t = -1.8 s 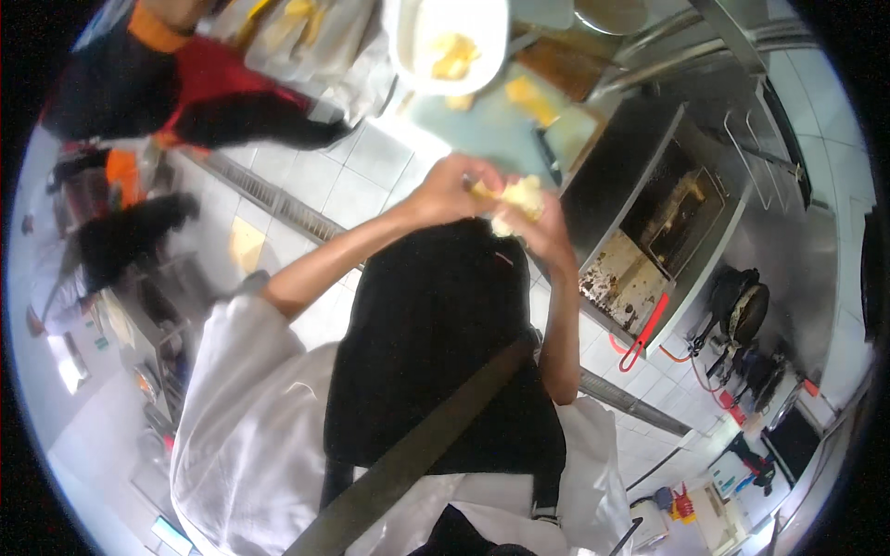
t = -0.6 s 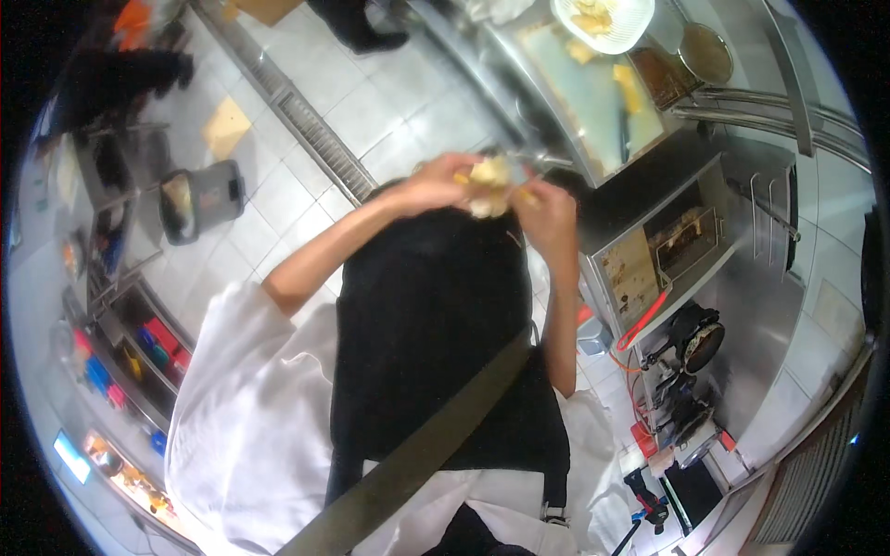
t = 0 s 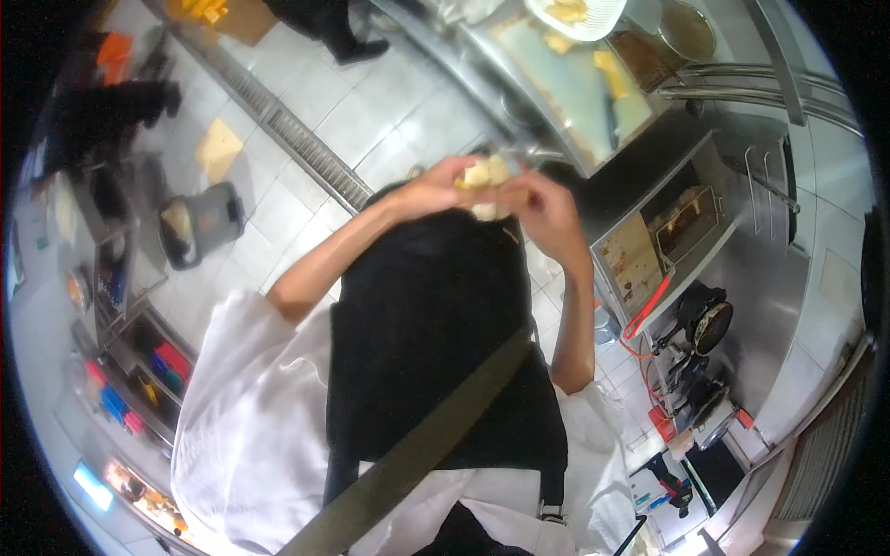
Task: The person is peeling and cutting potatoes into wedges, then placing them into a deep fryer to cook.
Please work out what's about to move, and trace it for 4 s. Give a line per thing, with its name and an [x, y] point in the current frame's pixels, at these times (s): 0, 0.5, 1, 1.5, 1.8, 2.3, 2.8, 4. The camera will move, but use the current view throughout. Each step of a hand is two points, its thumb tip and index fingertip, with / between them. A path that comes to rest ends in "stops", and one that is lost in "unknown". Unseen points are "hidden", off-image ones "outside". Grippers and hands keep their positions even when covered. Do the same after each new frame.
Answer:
bunch of pale yellow food pieces: [485, 185] [496, 174] [425, 140] [455, 119] [499, 137] [501, 159] [484, 169] [510, 201]
long yellow food strip: [610, 74] [610, 74] [613, 69] [661, 60] [563, 44] [485, 106] [485, 141] [518, 196]
left hand: [496, 194]/[504, 177] [507, 177]/[517, 159] [441, 126]/[437, 123] [449, 97]/[457, 109] [497, 112]/[508, 122] [493, 143]/[504, 146] [486, 148]/[499, 147] [514, 176]/[514, 172]
right hand: [511, 197]/[506, 187] [526, 173]/[532, 156] [611, 82]/[616, 68] [672, 68]/[672, 74] [592, 42]/[592, 30] [488, 97]/[486, 85] [533, 178]/[508, 162] [525, 186]/[519, 157]

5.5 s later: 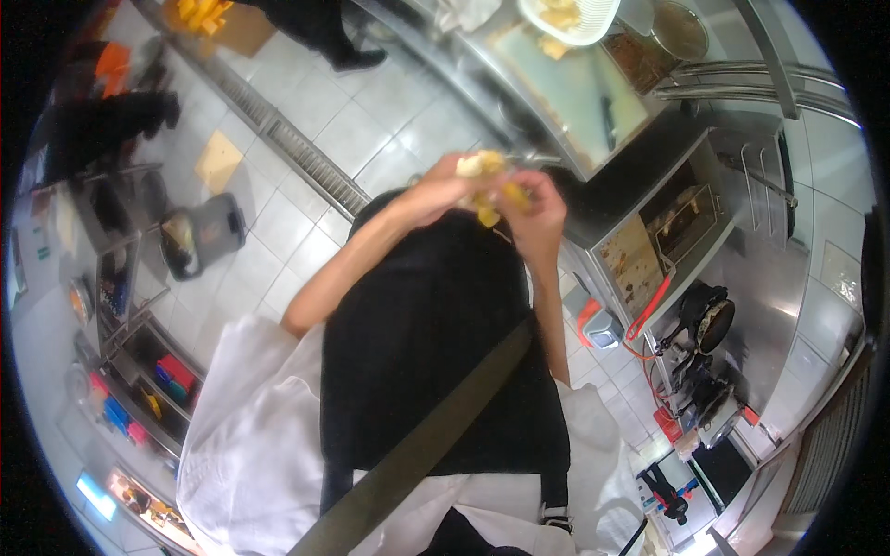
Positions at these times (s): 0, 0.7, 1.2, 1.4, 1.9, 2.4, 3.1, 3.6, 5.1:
bunch of pale yellow food pieces: [485, 182] [461, 183] [470, 156] [480, 161] [496, 180] [434, 267] [396, 344] [402, 349] [386, 345]
left hand: [502, 175]/[506, 168] [466, 169]/[476, 147] [478, 145]/[479, 126] [492, 149]/[492, 140] [491, 172]/[480, 144] [413, 276]/[413, 253] [368, 336]/[370, 328] [378, 345]/[383, 327] [391, 340]/[392, 330]
right hand: [498, 190]/[514, 173] [483, 166]/[484, 166] [495, 136]/[497, 128] [504, 142]/[501, 137] [507, 174]/[482, 159] [447, 268]/[426, 240] [400, 340]/[400, 318] [405, 353]/[407, 327] [399, 353]/[399, 344]

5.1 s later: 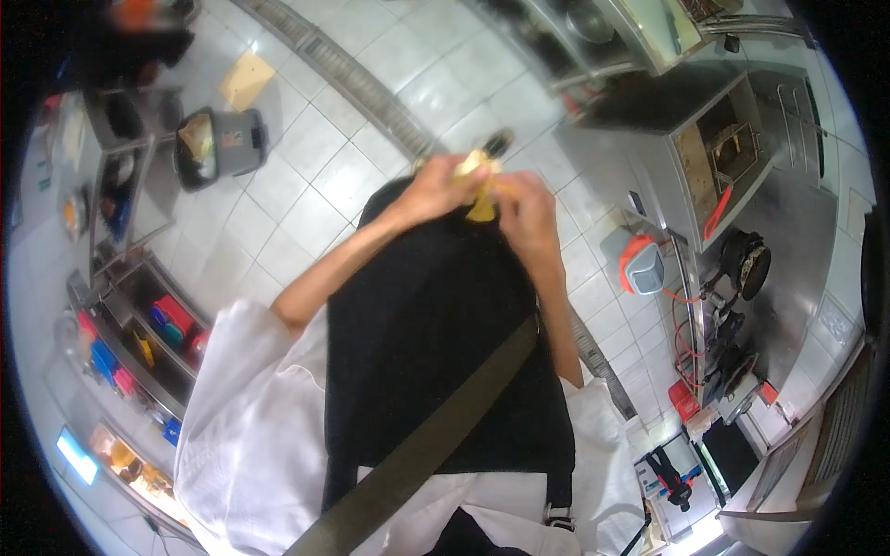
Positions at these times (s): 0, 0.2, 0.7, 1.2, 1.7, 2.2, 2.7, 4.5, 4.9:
bunch of pale yellow food pieces: [480, 181] [480, 182] [483, 167] [481, 161] [480, 151] [432, 143] [497, 133] outside outside
left hand: [489, 170]/[483, 171] [488, 169]/[484, 177] [489, 178]/[498, 142] [494, 165]/[500, 139] [493, 146]/[500, 132] [425, 135]/[451, 116] [504, 128]/[501, 109] outside outside
right hand: [500, 185]/[499, 176] [497, 188]/[490, 178] [507, 182]/[502, 169] [517, 164]/[526, 146] [514, 141]/[510, 133] [479, 128]/[465, 125] [516, 138]/[511, 108] outside outside

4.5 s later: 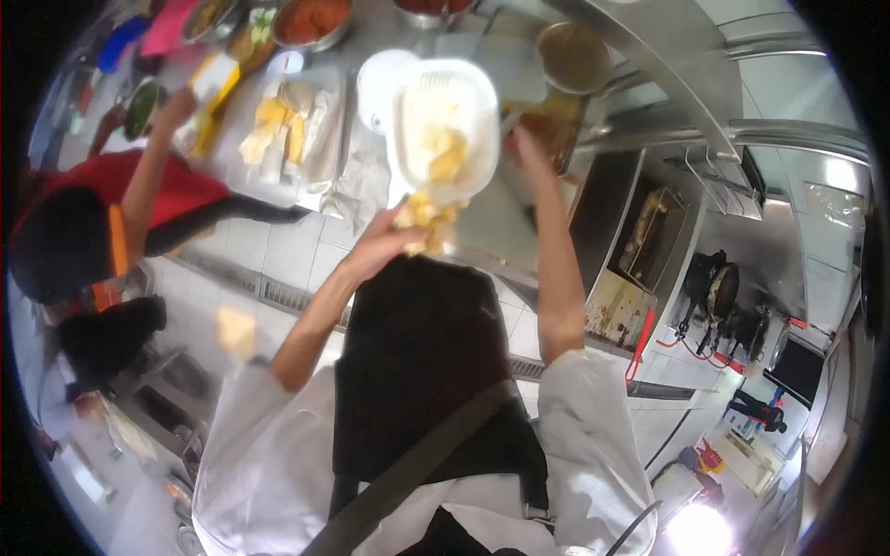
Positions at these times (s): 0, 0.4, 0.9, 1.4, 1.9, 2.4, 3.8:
bunch of pale yellow food pieces: [427, 222] [425, 192] [438, 204] [457, 258] [480, 219] [490, 226] [490, 226]
wire fryer basket with red handle: [651, 229] [651, 229] [651, 229] [646, 231] [654, 228] [627, 251] [657, 276]
left hand: [432, 230]/[435, 209] [427, 204]/[432, 177] [431, 200]/[445, 185] [468, 264]/[471, 248] [488, 230]/[483, 198] [531, 316]/[532, 298] [588, 349]/[589, 354]
right hand: [521, 128]/[517, 143] [537, 117]/[531, 121] [536, 150]/[529, 150] [624, 330]/[642, 335] [635, 352]/[636, 351] [561, 360]/[564, 359] [566, 132]/[562, 131]

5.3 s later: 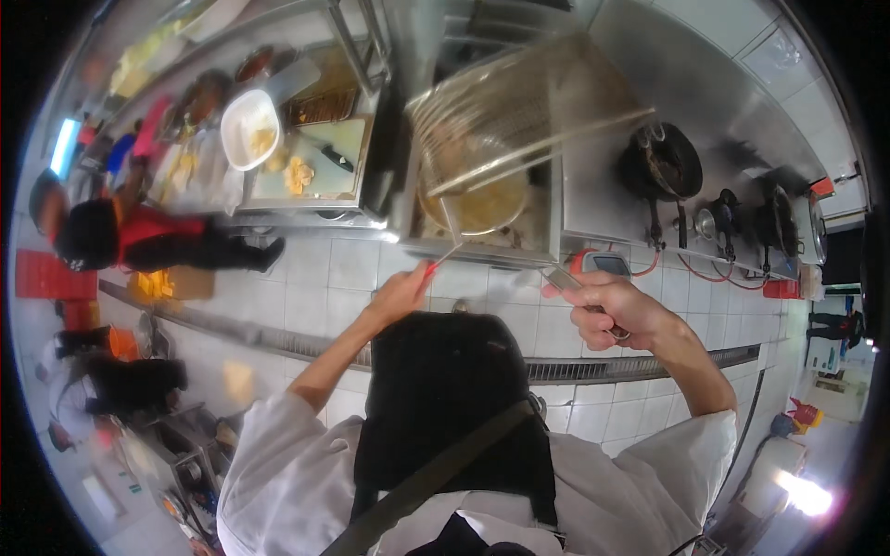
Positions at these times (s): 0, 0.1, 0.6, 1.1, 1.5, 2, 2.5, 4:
wire fryer basket with red handle: [521, 118] [527, 120] [564, 122] [546, 106] [530, 135] [486, 37] [515, 90] [488, 90]
round mesh strainer with metal handle: [474, 188] [476, 189] [506, 167] [543, 162] [521, 167] [551, 185] [587, 299] [324, 56]
left hand: [430, 274]/[427, 268] [426, 272]/[423, 266] [413, 239]/[422, 222] [423, 220]/[424, 206] [382, 216]/[381, 203] [450, 223]/[439, 219] [498, 129]/[498, 144] [258, 162]/[249, 154]
right hand: [569, 288]/[548, 293] [573, 291]/[552, 296] [607, 299]/[585, 297] [614, 310]/[592, 304] [612, 308]/[587, 305] [632, 336]/[610, 330] [600, 410]/[590, 404] [328, 89]/[328, 97]

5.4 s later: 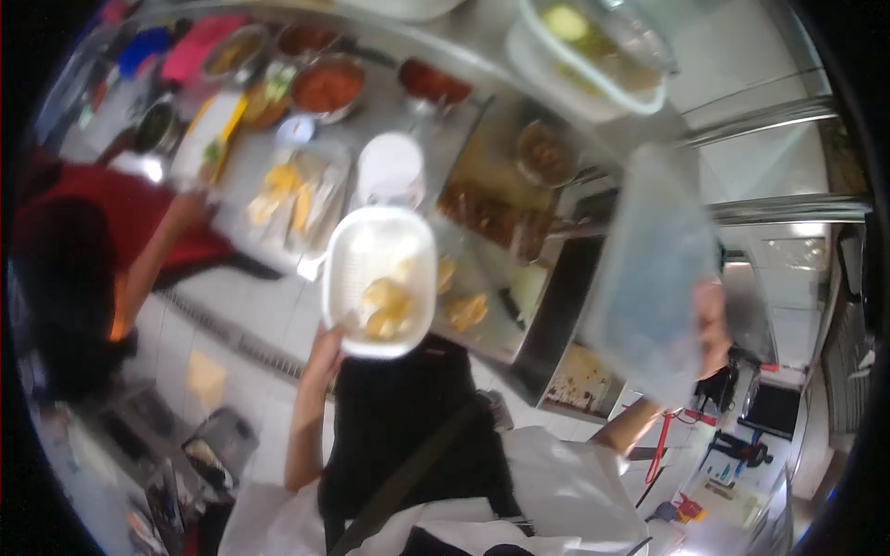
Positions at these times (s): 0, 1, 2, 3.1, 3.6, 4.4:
bunch of pale yellow food pieces: [467, 311] [467, 311] [487, 322] [469, 320] [453, 349] [479, 294]
white plastic colander basket: [380, 281] [393, 247] stops
translucent plastic lid: [654, 275] [643, 162] [656, 189] stops
left hand: [345, 328]/[342, 308] [362, 274]/[358, 258] [482, 320]/[476, 315] [464, 313]/[463, 298] [440, 339]/[443, 327] [444, 282]/[442, 270]
right hand: [684, 296]/[685, 286] [666, 225]/[665, 196] [493, 324]/[488, 307] [478, 325]/[482, 292] [461, 349]/[463, 315] [496, 297]/[514, 275]

